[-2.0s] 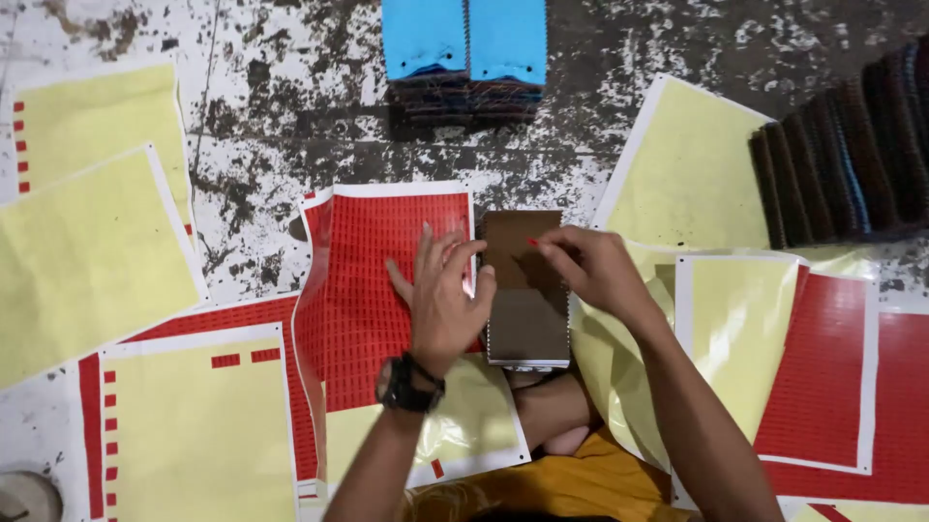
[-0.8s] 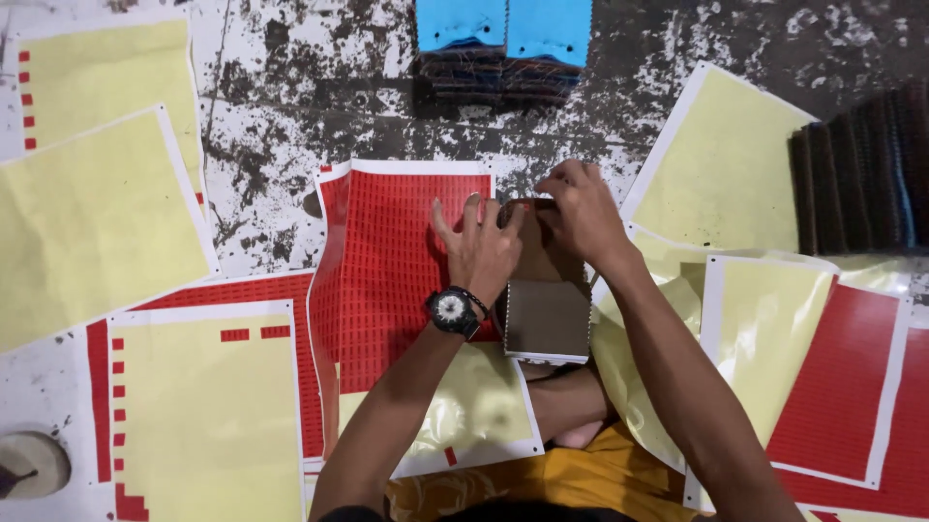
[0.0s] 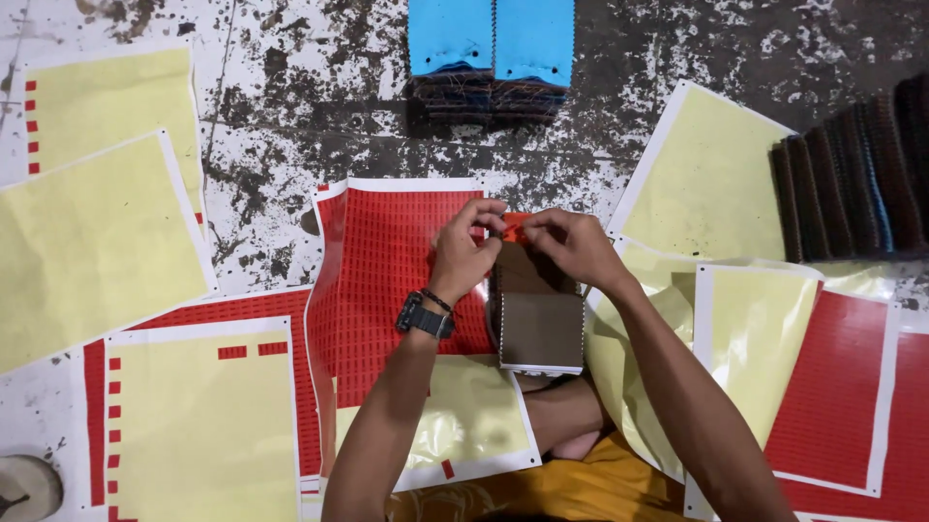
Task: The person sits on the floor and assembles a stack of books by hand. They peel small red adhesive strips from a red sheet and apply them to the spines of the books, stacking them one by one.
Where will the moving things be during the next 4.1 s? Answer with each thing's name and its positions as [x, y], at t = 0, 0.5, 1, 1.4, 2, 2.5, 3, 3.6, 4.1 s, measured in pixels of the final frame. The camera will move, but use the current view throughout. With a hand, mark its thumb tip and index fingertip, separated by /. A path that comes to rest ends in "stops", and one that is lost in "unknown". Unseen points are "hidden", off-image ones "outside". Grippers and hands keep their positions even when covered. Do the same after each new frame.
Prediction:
left hand: [493, 245]/[508, 211] [494, 247]/[505, 210] [491, 236]/[507, 229] [492, 241]/[507, 225] [487, 239]/[500, 211] [498, 243]/[513, 213] [492, 242]/[510, 231] [488, 242]/[505, 225] [491, 240]/[501, 209]

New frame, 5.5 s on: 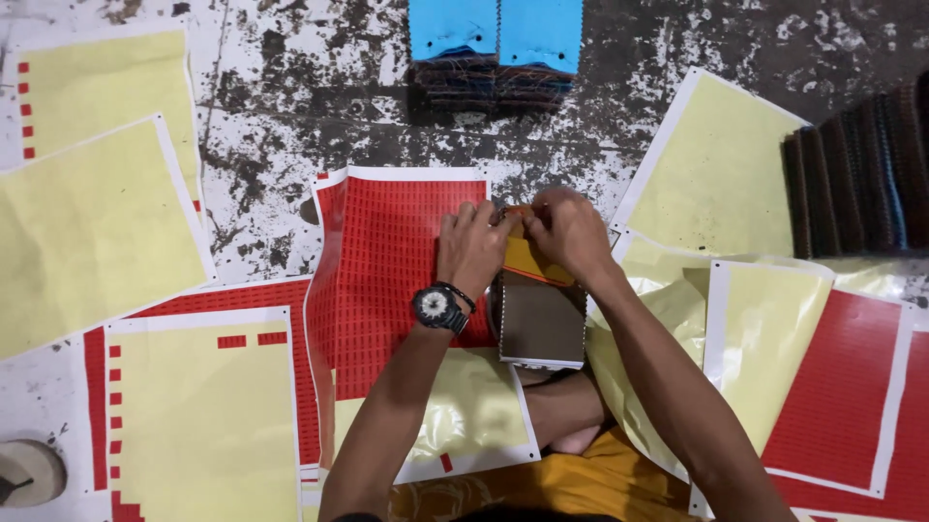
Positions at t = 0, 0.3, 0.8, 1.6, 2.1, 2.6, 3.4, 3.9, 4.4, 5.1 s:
small red sticker: hidden hidden [497, 247] [506, 244] [521, 216] [517, 212] hidden hidden hidden hidden
small red sticker: hidden hidden [493, 260] hidden hidden hidden [475, 254] [506, 246] [519, 226] [521, 215]
left hand: [502, 231]/[518, 220] [490, 232]/[508, 211] [508, 207]/[517, 194] [475, 196]/[481, 185] [485, 215]/[495, 205] [502, 228]/[515, 221] [477, 205]/[483, 190] [501, 200]/[518, 195] [481, 208]/[488, 193] [501, 227]/[514, 223]
right hand: [528, 225]/[532, 209] [538, 222]/[535, 214] [510, 265]/[502, 254] [510, 252]/[506, 249] [533, 226]/[528, 223] [525, 226]/[525, 219] [531, 269]/[530, 257] [510, 256]/[506, 252] [535, 245]/[530, 241] [536, 220]/[537, 201]

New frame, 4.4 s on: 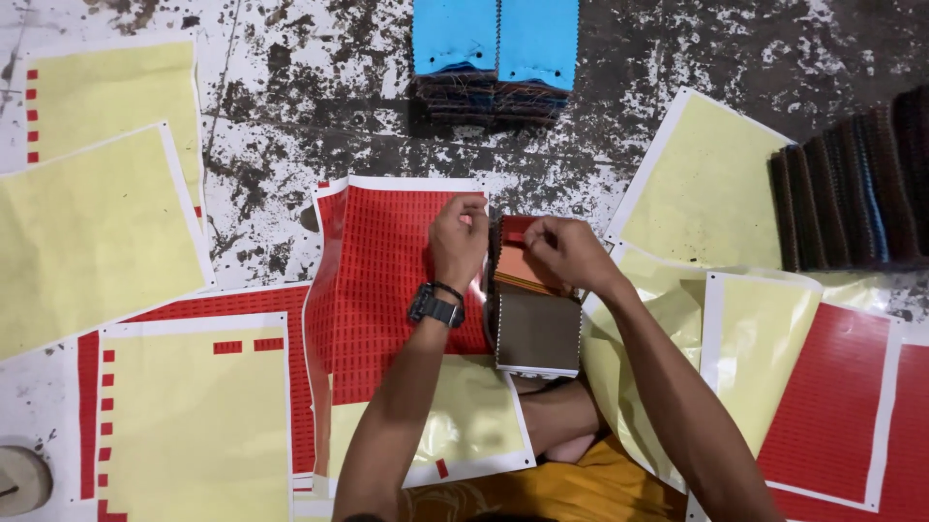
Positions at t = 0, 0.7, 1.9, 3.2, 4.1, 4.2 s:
left hand: [480, 218]/[487, 203] [499, 237]/[512, 233] [507, 214]/[501, 248] [558, 238]/[562, 231] [745, 428]/[760, 358] [734, 415]/[766, 372]
right hand: [532, 255]/[527, 251] [533, 231]/[534, 213] [536, 265]/[532, 226] [631, 371]/[651, 332] [746, 390]/[767, 386] [744, 386]/[762, 384]

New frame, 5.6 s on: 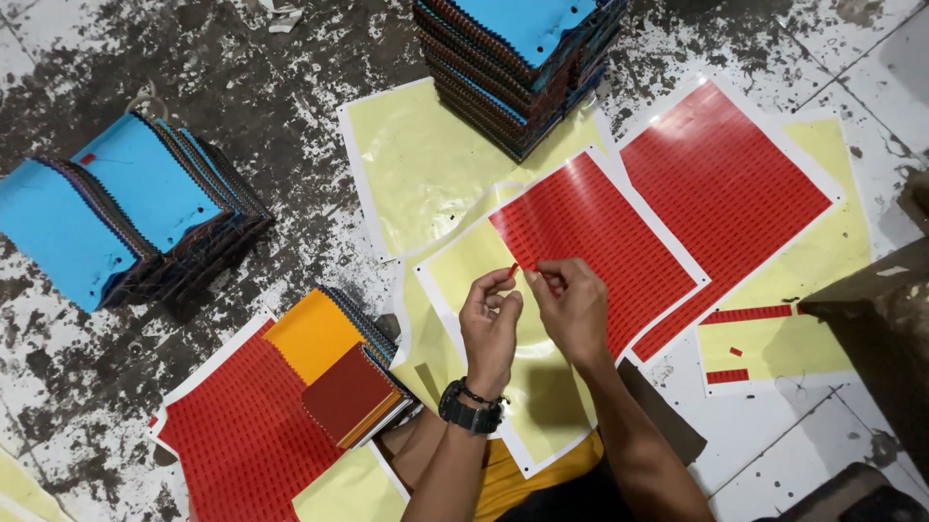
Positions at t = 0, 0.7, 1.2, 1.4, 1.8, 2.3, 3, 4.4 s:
small red sticker: [512, 270] [508, 262] [494, 257] [490, 254] [481, 243] [474, 239] [451, 246] [349, 304]
small red sticker: hidden hidden [512, 276] [499, 268] [493, 257] [493, 262] [479, 262] [377, 322]
left hand: [519, 297]/[510, 272] [519, 300]/[505, 265] [518, 287]/[493, 258] [515, 290]/[487, 255] [513, 285]/[475, 249] [515, 287]/[471, 246] [477, 270]/[447, 245] [338, 336]/[371, 321]
right hand: [531, 277]/[542, 269] [528, 277]/[536, 276] [525, 270]/[538, 263] [523, 274]/[530, 266] [521, 263]/[538, 253] [516, 277]/[528, 265] [521, 271]/[533, 269] [422, 326]/[418, 309]

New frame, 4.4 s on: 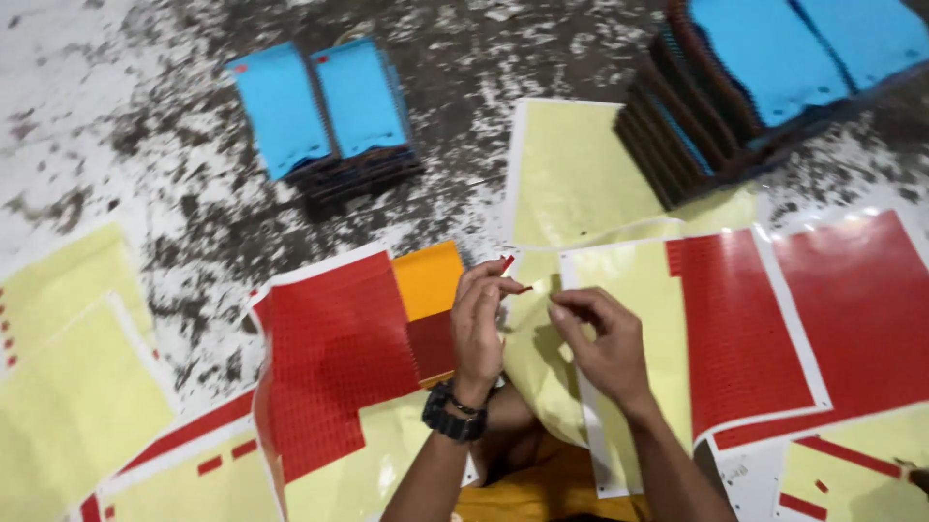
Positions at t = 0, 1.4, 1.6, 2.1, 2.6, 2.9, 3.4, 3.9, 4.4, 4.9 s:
multicolored fabric swatch book: [433, 315] [454, 317] [453, 317] [449, 316] [444, 318] [447, 317] [453, 316] [455, 317] [440, 317] [449, 316]
small red sticker: [508, 262] [414, 265] [404, 266] hidden hidden hidden hidden hidden hidden hidden
small red sticker: [525, 289] hidden hidden hidden [401, 272] [409, 267] [410, 266] [415, 264] hidden hidden
small red sticker: hidden hidden hidden hidden hidden hidden hidden hidden [397, 280] [410, 267]
left hand: [490, 285]/[517, 286] [396, 284]/[402, 268] [399, 287]/[403, 269] [383, 291]/[375, 263] [393, 293]/[389, 263] [380, 291]/[389, 273] [392, 276]/[403, 270] [371, 289]/[370, 264] [384, 292]/[382, 259] [383, 291]/[392, 274]
right hand: [552, 312]/[555, 295] [423, 270]/[426, 269] [426, 269]/[421, 250] [427, 275]/[424, 265] [417, 277]/[413, 275] [415, 270]/[416, 270] [426, 277]/[423, 269] [427, 264]/[429, 260] [411, 284]/[407, 281] [421, 269]/[421, 271]

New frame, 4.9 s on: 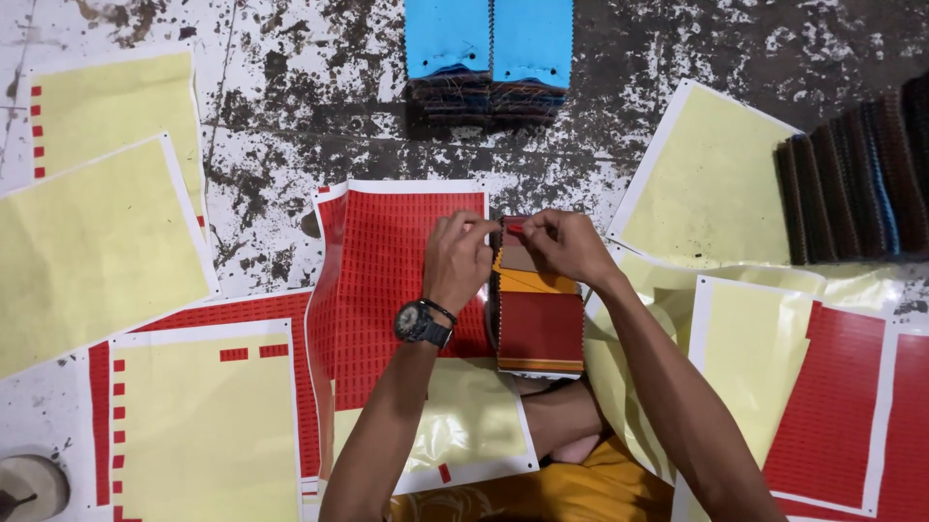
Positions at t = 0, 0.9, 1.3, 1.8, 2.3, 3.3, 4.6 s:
small red sticker: [471, 222] [462, 225] [512, 244] [516, 229] [514, 224] hidden hidden
small red sticker: hidden hidden hidden hidden hidden [508, 261] [515, 226]
left hand: [479, 244]/[496, 230] [463, 236]/[473, 210] [496, 243]/[504, 216] [479, 241]/[498, 230] [495, 237]/[508, 232] [516, 210]/[527, 204] [495, 241]/[511, 233]
right hand: [528, 235]/[524, 236] [537, 224]/[540, 230] [529, 247]/[524, 244] [525, 231]/[522, 232] [526, 239]/[529, 227] [516, 264]/[507, 258] [535, 237]/[534, 208]

